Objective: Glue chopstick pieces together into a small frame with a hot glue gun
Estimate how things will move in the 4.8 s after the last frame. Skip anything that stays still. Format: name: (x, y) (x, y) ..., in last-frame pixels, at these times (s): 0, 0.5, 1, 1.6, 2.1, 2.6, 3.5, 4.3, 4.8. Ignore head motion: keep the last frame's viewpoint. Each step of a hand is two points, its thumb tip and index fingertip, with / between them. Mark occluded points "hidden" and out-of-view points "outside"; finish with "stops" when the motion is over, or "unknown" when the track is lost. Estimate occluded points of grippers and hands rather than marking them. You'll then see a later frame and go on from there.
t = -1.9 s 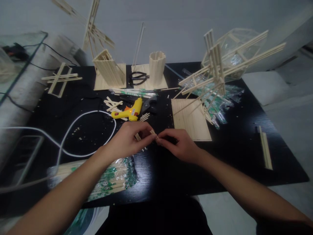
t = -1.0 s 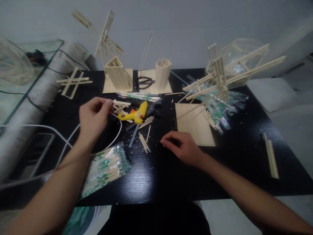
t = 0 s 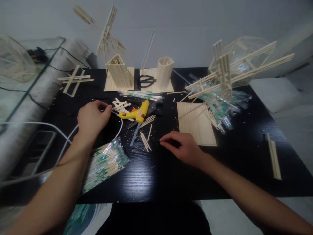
yellow hot glue gun: (137, 114) (139, 113) (137, 108) (125, 102) (127, 103) (130, 105) (149, 112) (144, 117) (142, 116)
short chopstick piece: (150, 132) (150, 132) (150, 132) (150, 132) (150, 136) (157, 137) stops
short chopstick piece: (149, 121) (149, 121) (149, 121) (144, 125) (149, 131) (158, 134) (162, 134) (161, 139) (160, 137)
left hand: (112, 107)/(108, 108) (129, 120)/(136, 109) (131, 116)/(134, 105) (128, 109)/(127, 107) (129, 111)/(128, 107) (133, 113)/(132, 109) (156, 127)/(151, 116) (163, 132)/(154, 128) (161, 130)/(153, 122)
right hand: (162, 144)/(160, 143) (155, 158)/(145, 150) (155, 160)/(144, 152) (150, 133)/(146, 123) (153, 127)/(152, 127) (165, 131)/(164, 134) (160, 134)/(159, 130) (155, 144)/(159, 139) (157, 141)/(158, 140)

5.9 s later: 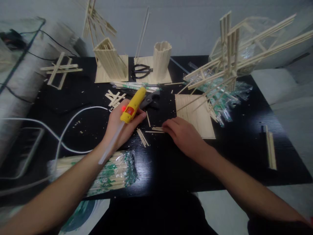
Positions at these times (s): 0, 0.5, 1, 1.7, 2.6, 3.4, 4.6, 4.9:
yellow hot glue gun: (133, 106) (134, 107) (137, 109) (134, 108) (130, 100) (133, 103) (138, 107) (139, 111)
short chopstick piece: (157, 129) (159, 131) (159, 131) (156, 136) (145, 122) stops
short chopstick piece: hidden hidden (161, 132) (158, 136) (166, 118) (161, 127) (159, 129) (158, 129)
left hand: (145, 115)/(140, 113) (145, 115)/(140, 114) (156, 120)/(149, 115) (156, 124)/(147, 115) (145, 113)/(137, 109) (143, 114)/(138, 111) (147, 116)/(143, 114) (155, 121)/(150, 116)
right hand: (165, 127)/(163, 131) (165, 131)/(162, 132) (156, 131)/(158, 133) (152, 135)/(149, 137) (166, 122)/(164, 115) (164, 130)/(161, 127) (165, 135)/(161, 136) (157, 134)/(156, 132)

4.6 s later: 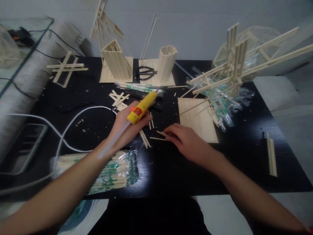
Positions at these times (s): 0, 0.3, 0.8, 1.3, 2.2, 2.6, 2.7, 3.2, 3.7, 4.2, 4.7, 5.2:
yellow hot glue gun: (142, 108) (143, 112) (146, 117) (147, 117) (134, 104) (127, 99) (127, 99) (148, 115) (150, 118) (145, 111) stops
short chopstick piece: (157, 138) (157, 138) (157, 138) (157, 138) (157, 138) (154, 139) (154, 139) (166, 132) (167, 133) (167, 132) (169, 125) (161, 136)
short chopstick piece: (162, 130) (161, 131) (161, 135) (161, 135) (156, 124) (155, 123) (155, 123) (156, 127) (158, 131) (159, 135) (157, 124) (157, 124)
left hand: (150, 117)/(146, 115) (159, 122)/(154, 118) (162, 130)/(157, 120) (162, 130)/(156, 120) (154, 118)/(145, 113) (148, 112)/(141, 107) (147, 113)/(141, 108) (155, 127)/(158, 120) (159, 130)/(161, 122) (159, 126)/(154, 120) (157, 123)/(152, 119) (161, 125)/(154, 120)
right hand: (167, 137)/(163, 137) (161, 135)/(159, 133) (159, 135)/(158, 133) (160, 135)/(159, 133) (163, 130)/(161, 131) (160, 139)/(156, 140) (162, 138)/(156, 140) (161, 131)/(158, 129) (161, 133)/(159, 128) (160, 134)/(160, 128) (163, 126)/(167, 120) (157, 136)/(158, 132)

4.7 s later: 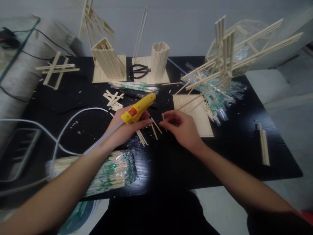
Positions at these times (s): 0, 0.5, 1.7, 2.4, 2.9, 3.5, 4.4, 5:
yellow hot glue gun: (138, 108) (140, 110) (130, 103) (138, 116) (140, 116) (128, 105) (137, 110) (131, 106)
short chopstick piece: (164, 122) (156, 133) (166, 121) (163, 120) stops
short chopstick piece: (157, 126) (155, 133) (164, 122) hidden hidden (154, 133) (153, 138) (159, 122)
short chopstick piece: (143, 136) (143, 136) (143, 136) (143, 136) (143, 135) (146, 132) (152, 137) (149, 129)
left hand: (152, 121)/(147, 117) (156, 123)/(150, 119) (140, 112)/(137, 114) (142, 125)/(135, 125) (140, 125)/(138, 124) (145, 122)/(139, 118) (152, 125)/(146, 123) (148, 119)/(142, 118)
right hand: (158, 123)/(162, 117) (153, 133)/(154, 130) (161, 123)/(162, 117) (147, 144)/(145, 144) (146, 144)/(145, 144) (151, 133)/(151, 130) (149, 137)/(151, 134) (156, 128)/(159, 127)

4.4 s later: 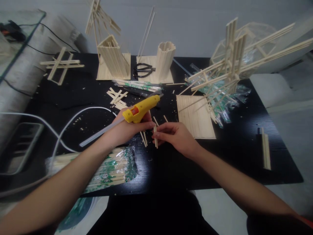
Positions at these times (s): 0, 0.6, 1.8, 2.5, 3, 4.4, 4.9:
yellow hot glue gun: (141, 109) (135, 104) (135, 104) (134, 105) (134, 104) (139, 106) (139, 107)
short chopstick piece: (156, 137) (161, 121) (155, 128) (154, 133) (154, 133) (155, 131) (156, 131)
short chopstick piece: (155, 136) (152, 129) (153, 128) (153, 133) (152, 133) (154, 131) (155, 131)
left hand: (155, 124)/(149, 122) (151, 118)/(146, 117) (153, 117)/(147, 115) (155, 120)/(148, 115) (155, 121)/(147, 113) (156, 126)/(150, 116) (156, 128)/(150, 116)
right hand: (153, 137)/(154, 134) (158, 128)/(161, 127) (153, 134)/(152, 133) (152, 138)/(151, 137) (152, 151)/(154, 122) (151, 149)/(153, 117) (152, 149)/(155, 118)

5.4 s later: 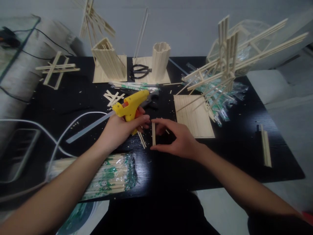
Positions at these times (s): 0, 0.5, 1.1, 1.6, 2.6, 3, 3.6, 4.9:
yellow hot glue gun: (131, 106) (124, 110) (131, 121) (132, 121) stops
short chopstick piece: (155, 134) (159, 128) (161, 127) (161, 128) stops
short chopstick piece: (153, 134) (158, 128) (160, 127) (159, 128) (160, 127) (160, 129) stops
left hand: (151, 117)/(144, 113) (135, 115)/(131, 114) (140, 126)/(130, 127) (142, 128)/(133, 126) (141, 131)/(132, 129) (141, 128)/(132, 127) (141, 130)/(131, 131) (141, 130)/(132, 132)
right hand: (152, 150)/(150, 122) (156, 141)/(156, 119) (157, 140)/(159, 117) (156, 140)/(158, 119) stops

